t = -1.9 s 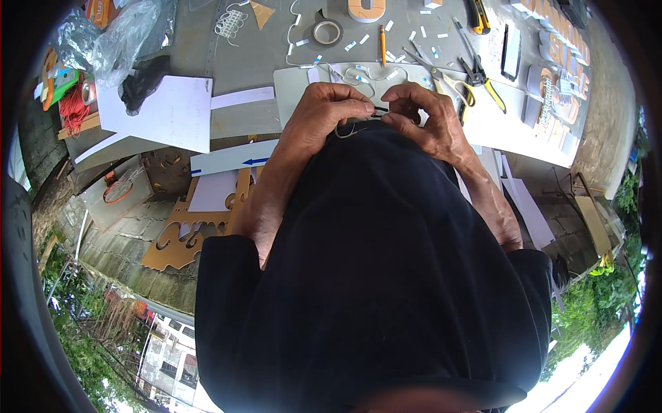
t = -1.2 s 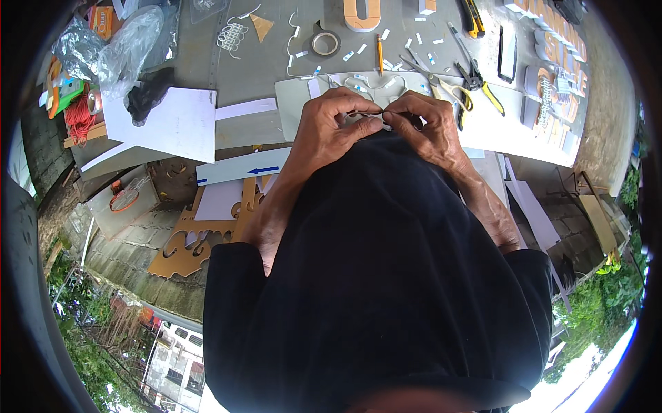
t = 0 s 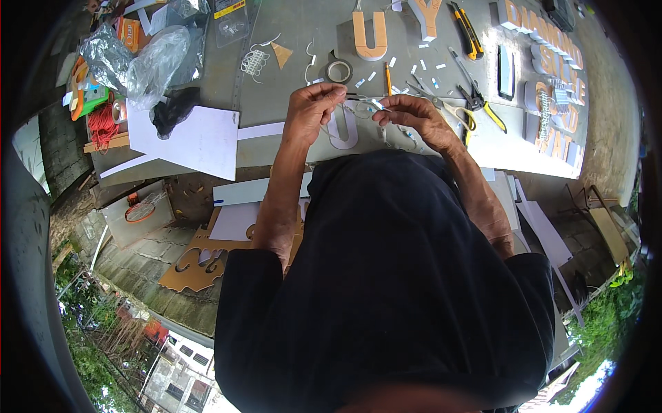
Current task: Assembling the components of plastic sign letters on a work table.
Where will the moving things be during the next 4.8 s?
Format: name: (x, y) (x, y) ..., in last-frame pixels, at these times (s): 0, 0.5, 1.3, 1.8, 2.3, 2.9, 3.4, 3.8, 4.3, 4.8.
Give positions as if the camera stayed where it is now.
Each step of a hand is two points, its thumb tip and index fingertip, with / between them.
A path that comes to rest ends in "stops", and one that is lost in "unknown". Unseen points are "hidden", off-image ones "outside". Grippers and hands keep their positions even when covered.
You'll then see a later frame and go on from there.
white wired LED module string: (375, 105) (344, 103) (338, 120) (343, 113) (337, 127) (330, 135) (340, 134) (339, 128) (328, 135) (332, 143)
left hand: (342, 89)/(343, 88) (300, 91)/(302, 86) (310, 110)/(313, 103) (321, 98)/(319, 94) (326, 126)/(326, 126) (316, 119)/(319, 109) (337, 134)/(345, 112) (328, 129)/(336, 121) (325, 130)/(328, 128) (328, 139)/(330, 138)
right hand: (392, 112)/(378, 105) (393, 117)/(385, 107) (339, 144)/(339, 142) (347, 135)/(346, 132) (350, 127)/(358, 124) (345, 124)/(352, 115) (345, 148)/(347, 147) (342, 141)/(348, 136) (326, 143)/(337, 136) (337, 143)/(339, 143)

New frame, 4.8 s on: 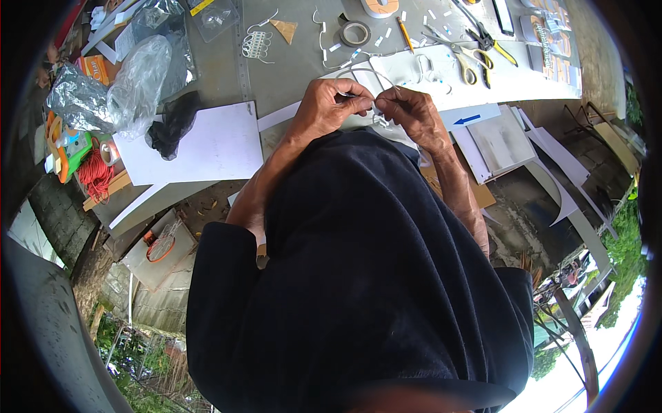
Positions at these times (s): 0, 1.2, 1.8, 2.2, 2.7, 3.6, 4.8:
white wired LED module string: (373, 105) (360, 81) (349, 78) stops
left hand: (371, 102)/(369, 101) (358, 74)/(349, 74) (344, 78)/(342, 66) (347, 75)/(348, 67) (344, 79)/(346, 69) (344, 69)/(344, 66) (344, 70)/(344, 66)
right hand: (379, 104)/(378, 105) (362, 91)/(367, 85) (361, 93)/(365, 90) (359, 87)/(362, 85) (359, 87)/(363, 86) unknown

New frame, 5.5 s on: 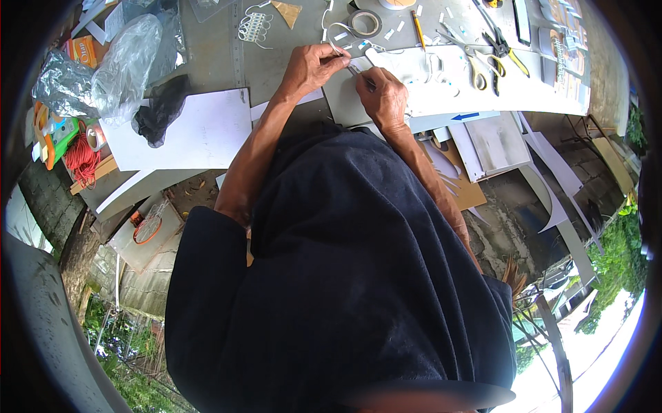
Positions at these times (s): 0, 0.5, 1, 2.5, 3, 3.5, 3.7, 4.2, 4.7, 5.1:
white wired LED module string: (353, 69) (353, 69) (355, 71) (357, 71) (359, 74) (360, 78) (361, 82) (369, 92) stops
left hand: (347, 61)/(347, 57) (348, 61)/(347, 57) (356, 64)/(350, 56) (358, 68)/(352, 60) (356, 66)/(350, 56) (338, 74)/(333, 66) (353, 95)/(350, 96) (366, 92)/(366, 99) stops
right hand: (361, 78)/(366, 80) (362, 79)/(366, 80) (361, 79)/(364, 78) (360, 75)/(365, 78) (365, 84)/(369, 77) (382, 99)/(382, 90) (376, 98)/(378, 89) (374, 101)/(376, 88) (375, 107)/(372, 93) (373, 103)/(374, 94)

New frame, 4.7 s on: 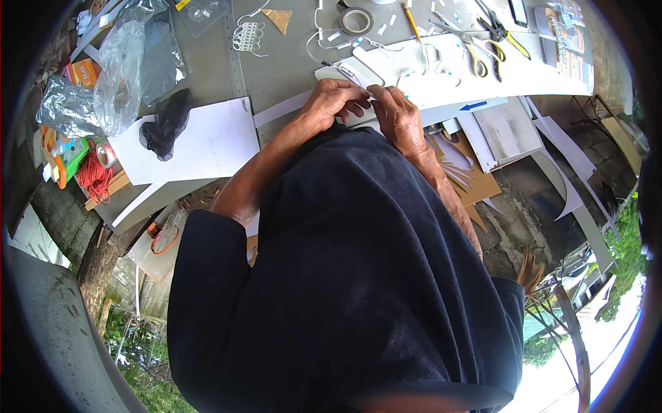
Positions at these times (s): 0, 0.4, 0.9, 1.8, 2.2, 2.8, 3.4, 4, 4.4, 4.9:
white wired LED module string: (366, 93) (367, 92) (367, 93) (369, 91) (366, 91) (357, 86) (349, 75) stops
left hand: (363, 92)/(367, 96) (363, 92)/(365, 94) (365, 94)/(365, 99) (361, 85)/(363, 90) (360, 85)/(361, 92) (341, 80)/(328, 67) (345, 71)/(332, 54) (345, 75)/(340, 65) (344, 75)/(340, 64) (340, 74)/(348, 56)
right hand: (376, 104)/(371, 90) (374, 100)/(374, 91) (370, 98)/(373, 96) (374, 104)/(381, 93) (376, 105)/(375, 96) (374, 98)/(378, 94) (360, 91)/(367, 90) (357, 87)/(364, 87) stops

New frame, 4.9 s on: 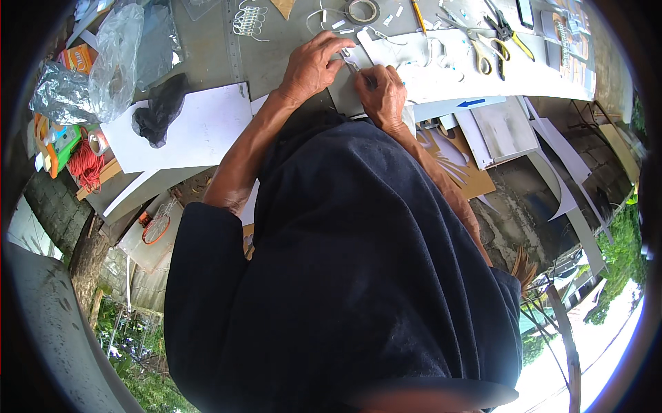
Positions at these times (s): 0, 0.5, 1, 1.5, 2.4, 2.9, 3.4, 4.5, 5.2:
left hand: (342, 62)/(352, 45) (347, 64)/(355, 51) (349, 64)/(356, 56) (346, 62)/(356, 50) (348, 64)/(354, 58) (348, 64)/(354, 59) (349, 64)/(354, 59) (346, 61)/(355, 57) (346, 62)/(362, 44)
right hand: (358, 77)/(365, 77) (359, 77)/(365, 77) (358, 76)/(364, 76) (359, 77)/(365, 79) (360, 81)/(367, 70) (370, 92)/(375, 79) (369, 88)/(373, 73) (362, 79)/(368, 69) (360, 73)/(367, 74)

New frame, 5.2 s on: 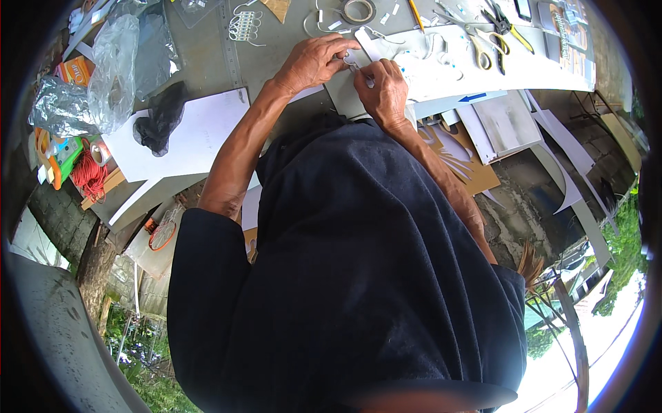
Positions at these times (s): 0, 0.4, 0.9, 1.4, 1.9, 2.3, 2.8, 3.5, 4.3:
white wired LED module string: (352, 64) (352, 64) (352, 64) (352, 64) (351, 65) (352, 65) (352, 65) (363, 81) (364, 86)

